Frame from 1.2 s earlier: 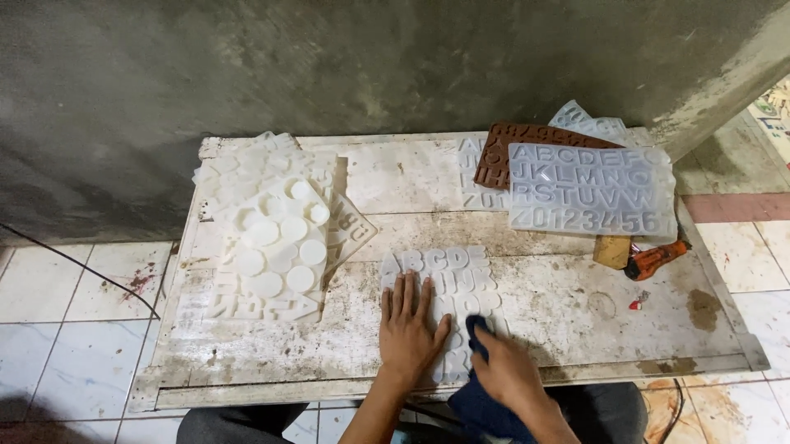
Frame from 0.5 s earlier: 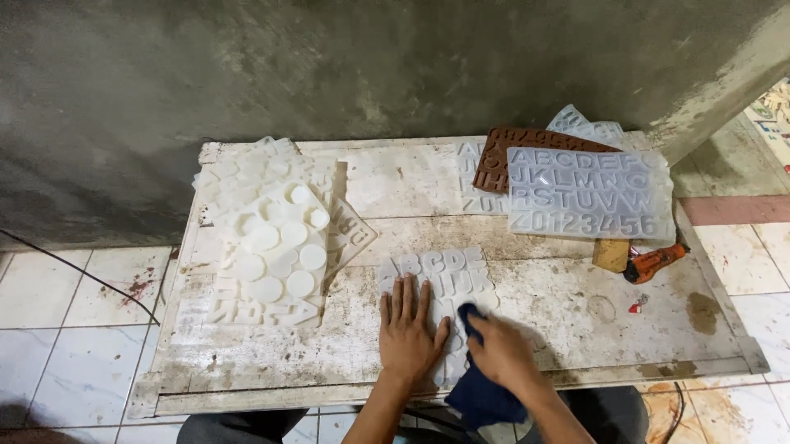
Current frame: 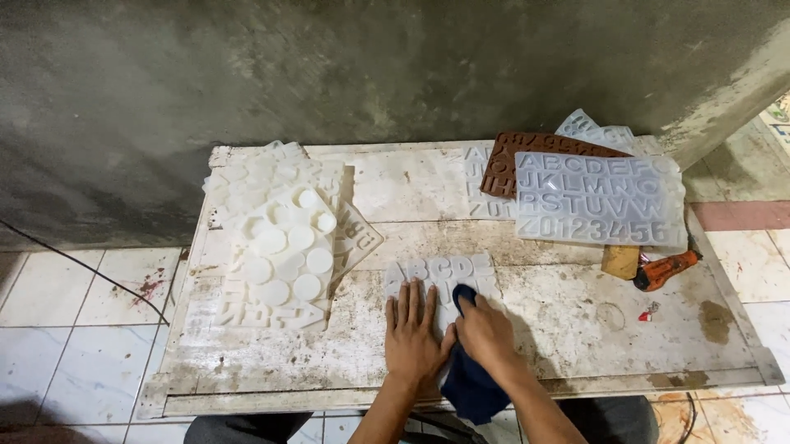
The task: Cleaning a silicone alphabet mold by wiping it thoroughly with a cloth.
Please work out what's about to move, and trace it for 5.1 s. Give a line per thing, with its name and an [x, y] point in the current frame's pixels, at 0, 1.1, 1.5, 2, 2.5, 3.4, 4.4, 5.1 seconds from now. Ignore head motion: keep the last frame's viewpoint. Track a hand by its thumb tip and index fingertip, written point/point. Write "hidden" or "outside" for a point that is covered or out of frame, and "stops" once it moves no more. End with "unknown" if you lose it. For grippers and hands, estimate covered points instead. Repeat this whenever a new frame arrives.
translucent white silicone alphabet mold: [443, 322] [442, 325] [445, 326] [445, 334] [439, 354] [430, 291] [278, 201] [311, 248]
dark blue cloth: [469, 376] [472, 369] [468, 395] [521, 378] [531, 376] [529, 368] stops
left hand: [455, 326]/[432, 284] [450, 325]/[433, 287] [451, 328]/[435, 289] [448, 341]/[433, 311] [431, 366]/[428, 356] [387, 282]/[394, 270] [294, 218]/[280, 227] [289, 265]/[271, 279]
right hand: [460, 317]/[462, 297] [455, 310]/[453, 282] [463, 340]/[451, 317] [546, 341]/[542, 325] [559, 336]/[550, 318] [560, 332]/[553, 316] stops

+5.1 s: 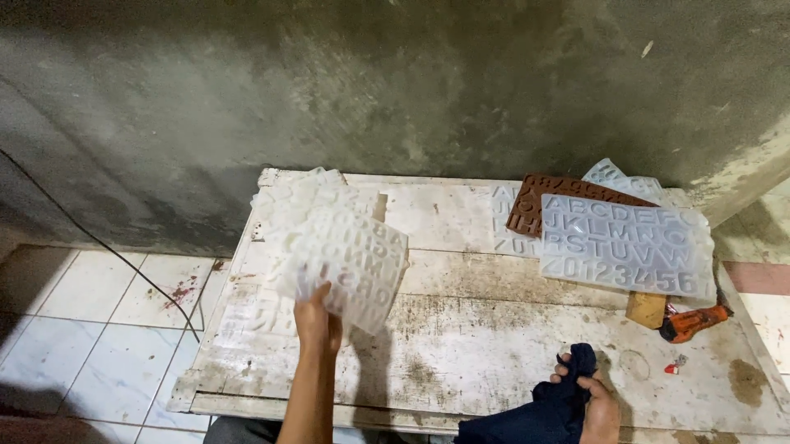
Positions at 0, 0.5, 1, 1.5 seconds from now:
translucent white silicone alphabet mold: [346, 265] [321, 169] [341, 213] [341, 213]
dark blue cloth: [546, 411] [546, 412] [548, 399] [557, 342]
left hand: [324, 279]/[307, 291] [311, 189]/[309, 183] [327, 263]/[326, 253] [321, 353]/[323, 342]
right hand: [577, 374]/[570, 358] [578, 373]/[569, 358] [587, 346]/[572, 332] [615, 280]/[611, 285]

